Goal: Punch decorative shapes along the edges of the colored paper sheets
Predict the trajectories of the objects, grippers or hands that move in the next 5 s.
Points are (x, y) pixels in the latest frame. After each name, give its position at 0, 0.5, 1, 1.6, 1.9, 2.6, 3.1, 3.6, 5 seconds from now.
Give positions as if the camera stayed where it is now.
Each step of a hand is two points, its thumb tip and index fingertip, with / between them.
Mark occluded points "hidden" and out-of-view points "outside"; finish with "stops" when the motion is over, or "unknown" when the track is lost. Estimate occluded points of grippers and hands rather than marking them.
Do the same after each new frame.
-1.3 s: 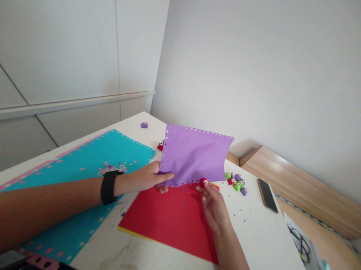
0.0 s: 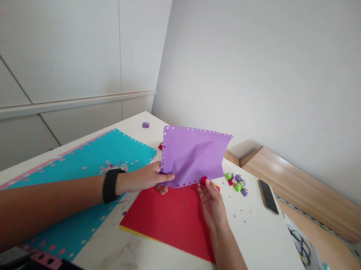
purple paper sheet: (194, 156) (195, 157) (188, 151) (181, 174) (182, 177) (189, 171) (194, 186) (195, 183) (189, 173)
red craft punch: (204, 181) (205, 181) (224, 182) (182, 141) (177, 142) (178, 145) stops
red craft punch: (231, 181) (231, 181) (231, 181) (231, 181) (231, 181) (231, 181) (231, 181) (235, 178) (206, 216)
left hand: (178, 178)/(173, 181) (178, 178)/(173, 180) (176, 170)/(172, 170) (170, 193)/(170, 191) (170, 194)/(171, 193) (170, 177)/(167, 177) (172, 181)/(173, 173) (175, 181)/(172, 173) (199, 192)/(195, 199)
right hand: (207, 182)/(206, 180) (208, 182)/(207, 180) (227, 183)/(226, 181) (180, 144)/(183, 140) (175, 140)/(177, 140) (247, 171)/(246, 171) (231, 183)/(233, 177) (235, 181)/(233, 175) (206, 218)/(204, 207)

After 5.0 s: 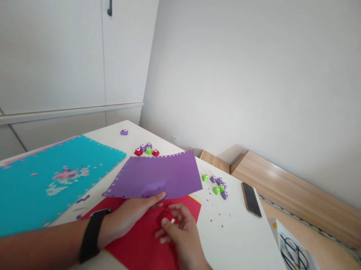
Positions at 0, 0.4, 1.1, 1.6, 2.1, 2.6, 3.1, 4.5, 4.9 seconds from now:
purple paper sheet: (158, 175) (166, 175) (164, 170) (166, 169) (165, 171) (166, 175) (166, 177) (159, 164) (177, 201)
red craft punch: (167, 218) (168, 210) (167, 209) (167, 208) (170, 207) (169, 206) (170, 205) hidden (201, 154)
left hand: (166, 195)/(163, 204) (167, 196)/(165, 202) (166, 193)/(169, 190) (164, 195)/(165, 189) (166, 196)/(168, 207) (167, 195)/(167, 205) (166, 195)/(167, 204) (161, 185)/(157, 198) (165, 216)/(161, 221)
right hand: (164, 220)/(169, 210) (170, 212)/(170, 208) (168, 213)/(173, 205) (167, 212)/(171, 208) (168, 212)/(170, 210) (171, 210)/(168, 211) (172, 209)/(169, 211) (198, 189)/(195, 191) (199, 157)/(203, 158)

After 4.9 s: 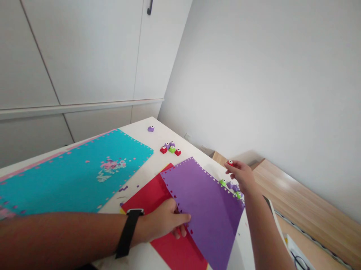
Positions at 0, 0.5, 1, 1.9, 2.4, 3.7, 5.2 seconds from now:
purple paper sheet: (204, 204) (188, 196) (195, 196) (179, 177) (176, 175) (178, 177) (179, 180)
red craft punch: (231, 163) (187, 152) (184, 154) stops
green craft punch: (223, 183) (223, 183) (223, 183) (227, 188) (202, 204) (198, 203) (200, 198)
left hand: (195, 217)/(189, 220) (196, 215)/(186, 215) (193, 208)/(187, 210) (191, 189)/(189, 196) (189, 185)/(188, 186) (194, 190)/(194, 191) (194, 192)/(196, 195)
right hand: (225, 164)/(227, 164) (184, 152)/(186, 151) (215, 152)/(216, 151) (224, 189)/(223, 187) (198, 206)/(203, 205) (192, 207)/(199, 206) (200, 203)/(200, 202)

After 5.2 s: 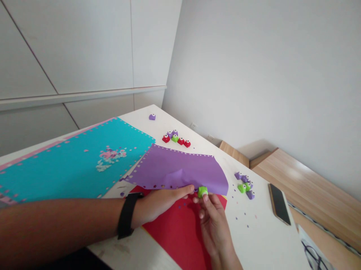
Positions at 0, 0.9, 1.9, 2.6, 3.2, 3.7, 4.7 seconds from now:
purple paper sheet: (179, 170) (178, 171) (176, 166) (183, 179) (177, 181) (184, 181) (185, 183)
green craft punch: (202, 192) (202, 193) (197, 197) (215, 149) (188, 146) (185, 150) (185, 150)
left hand: (196, 184)/(199, 187) (195, 184)/(196, 189) (193, 180)/(194, 184) (195, 198)/(190, 211) (196, 206)/(190, 221) (196, 204)/(190, 215) (200, 212)/(190, 223)
right hand: (204, 195)/(204, 194) (202, 196)/(200, 198) (204, 198)/(201, 191) (213, 147)/(215, 148) (185, 147)/(188, 145) (244, 179)/(245, 178) unknown

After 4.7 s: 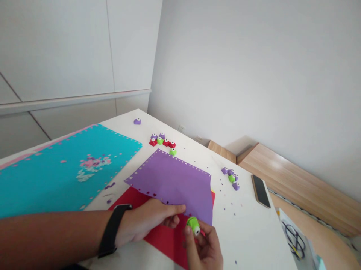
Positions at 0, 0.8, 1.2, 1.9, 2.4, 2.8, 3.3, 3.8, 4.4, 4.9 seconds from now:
purple paper sheet: (174, 182) (173, 185) (170, 185) (166, 185) (163, 184) stops
green craft punch: hidden (195, 227) (194, 226) (193, 223) (191, 220) (190, 220) stops
left hand: (188, 205)/(180, 218) (189, 208)/(180, 223) (191, 210)/(175, 227) (189, 207)/(176, 226) (188, 204)/(189, 208) (188, 205)/(191, 208) (189, 207)/(188, 215) (189, 207)/(185, 222) (188, 204)/(189, 209) (188, 203)/(193, 206)

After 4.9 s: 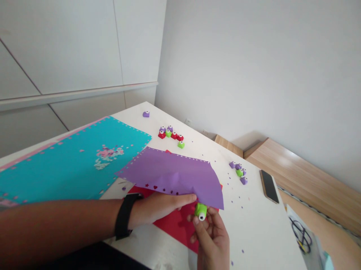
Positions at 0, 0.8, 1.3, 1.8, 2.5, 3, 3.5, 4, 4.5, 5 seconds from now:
green craft punch: (201, 211) (199, 211) (201, 210) (202, 206) (203, 207) (204, 205) (198, 217) (225, 151) (188, 142) (187, 143)
right hand: (197, 217)/(205, 209) (196, 218)/(201, 210) (199, 217)/(201, 208) (200, 212)/(205, 205) (205, 210)/(202, 208) (206, 208)/(204, 213) (207, 216)/(204, 206) (223, 152)/(223, 151) (185, 144)/(188, 141) (234, 159)/(236, 159)

